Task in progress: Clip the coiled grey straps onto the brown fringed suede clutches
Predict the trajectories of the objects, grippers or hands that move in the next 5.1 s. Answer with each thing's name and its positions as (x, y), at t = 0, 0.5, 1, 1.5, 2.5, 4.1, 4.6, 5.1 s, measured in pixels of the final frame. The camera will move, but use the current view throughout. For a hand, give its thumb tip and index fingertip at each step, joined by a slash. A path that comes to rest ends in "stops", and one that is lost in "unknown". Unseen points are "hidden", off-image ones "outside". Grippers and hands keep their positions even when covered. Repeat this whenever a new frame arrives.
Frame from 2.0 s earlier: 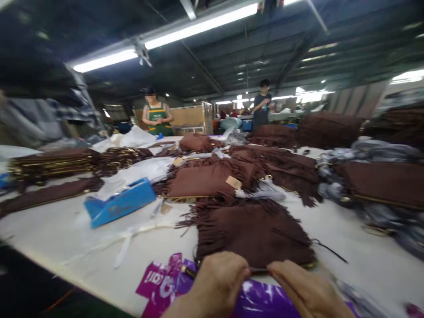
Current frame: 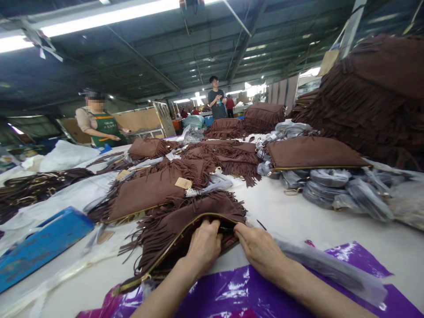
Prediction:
brown fringed suede clutch: (189, 230) (188, 227) (189, 226) (188, 227) (193, 226) (314, 168) stops
coiled grey strap in plastic wrap: hidden hidden hidden hidden hidden hidden (346, 178) (328, 202)
left hand: (218, 234)/(220, 227) (218, 232)/(223, 230) (217, 234)/(222, 233) (219, 235)/(221, 235) (216, 233)/(229, 223) unknown
right hand: (241, 233)/(237, 239) (245, 237)/(239, 240) (245, 240)/(239, 245) (241, 243)/(235, 245) (237, 235)/(232, 237) (347, 164)/(339, 168) outside unknown

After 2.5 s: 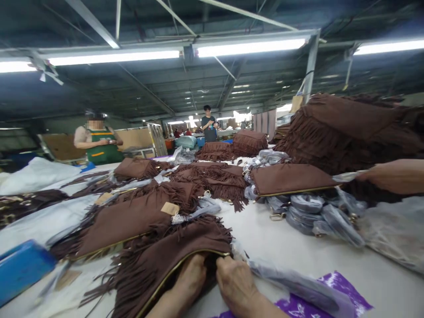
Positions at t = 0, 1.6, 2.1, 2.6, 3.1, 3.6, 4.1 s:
brown fringed suede clutch: (176, 261) (276, 204) (276, 204) (276, 204) (191, 261) (185, 258) (189, 255)
coiled grey strap in plastic wrap: hidden hidden (316, 206) (302, 229) (166, 277) (146, 277) (146, 288)
right hand: (223, 269)/(218, 271) (311, 194)/(306, 197) outside unknown

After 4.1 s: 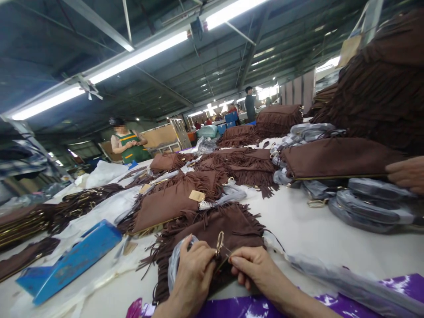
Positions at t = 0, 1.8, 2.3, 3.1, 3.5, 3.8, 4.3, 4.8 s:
brown fringed suede clutch: (212, 243) hidden hidden (199, 244) (199, 246) (199, 245) (201, 244) (203, 250)
coiled grey strap in plastic wrap: (182, 263) (190, 258) (195, 255) (200, 263) (200, 265) (201, 265) (201, 265) (203, 261)
left hand: (211, 259)/(219, 259) (217, 248)/(224, 255) (231, 247)/(241, 250) (235, 252)/(238, 264) (239, 253)/(247, 262) (240, 254)/(247, 266) stops

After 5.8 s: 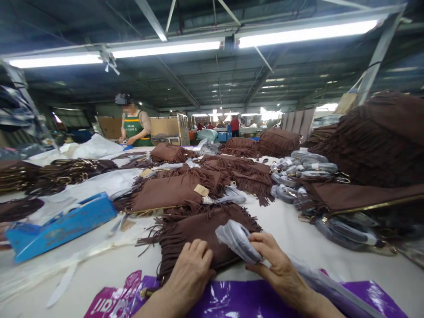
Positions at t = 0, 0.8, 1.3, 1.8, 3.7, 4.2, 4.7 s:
brown fringed suede clutch: (202, 238) (204, 228) (203, 225) (205, 226) (207, 233) (205, 241) (196, 211)
coiled grey strap in plastic wrap: (240, 242) (212, 272) (219, 255) (225, 241) hidden hidden hidden
left hand: (208, 269)/(212, 261) (193, 225)/(194, 231) (201, 235)/(207, 241) (205, 251)/(207, 247) unknown
right hand: (250, 261)/(245, 254) (236, 268)/(224, 273) (223, 243)/(217, 236) (242, 245)/(230, 236) (234, 275)/(225, 266) (280, 248)/(275, 252) (236, 209)/(237, 212)

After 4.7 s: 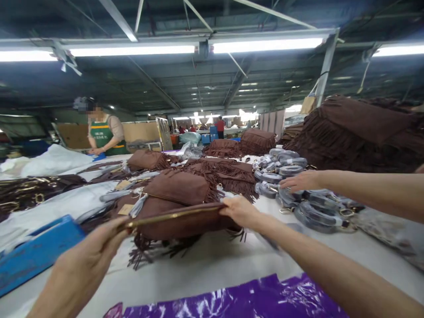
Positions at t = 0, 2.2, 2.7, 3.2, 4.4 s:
brown fringed suede clutch: (182, 223) (192, 232) (192, 232) hidden hidden
brown fringed suede clutch: (178, 186) (178, 186) (167, 189) (155, 228) (185, 256)
right hand: (222, 214)/(224, 217) (228, 201)/(219, 203) (190, 187)/(188, 190) (190, 268)/(175, 248) (234, 281)/(230, 282)

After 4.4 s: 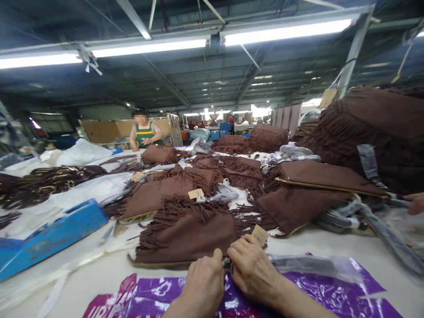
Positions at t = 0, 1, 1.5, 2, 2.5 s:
brown fringed suede clutch: (192, 238) (201, 228) (197, 224) (193, 220) (193, 220)
left hand: (216, 267)/(219, 266) (121, 264)/(119, 274) (103, 254)/(111, 246) (92, 261)/(95, 260) (92, 260)/(96, 262)
right hand: (236, 265)/(232, 266) (250, 242)/(245, 244) unknown

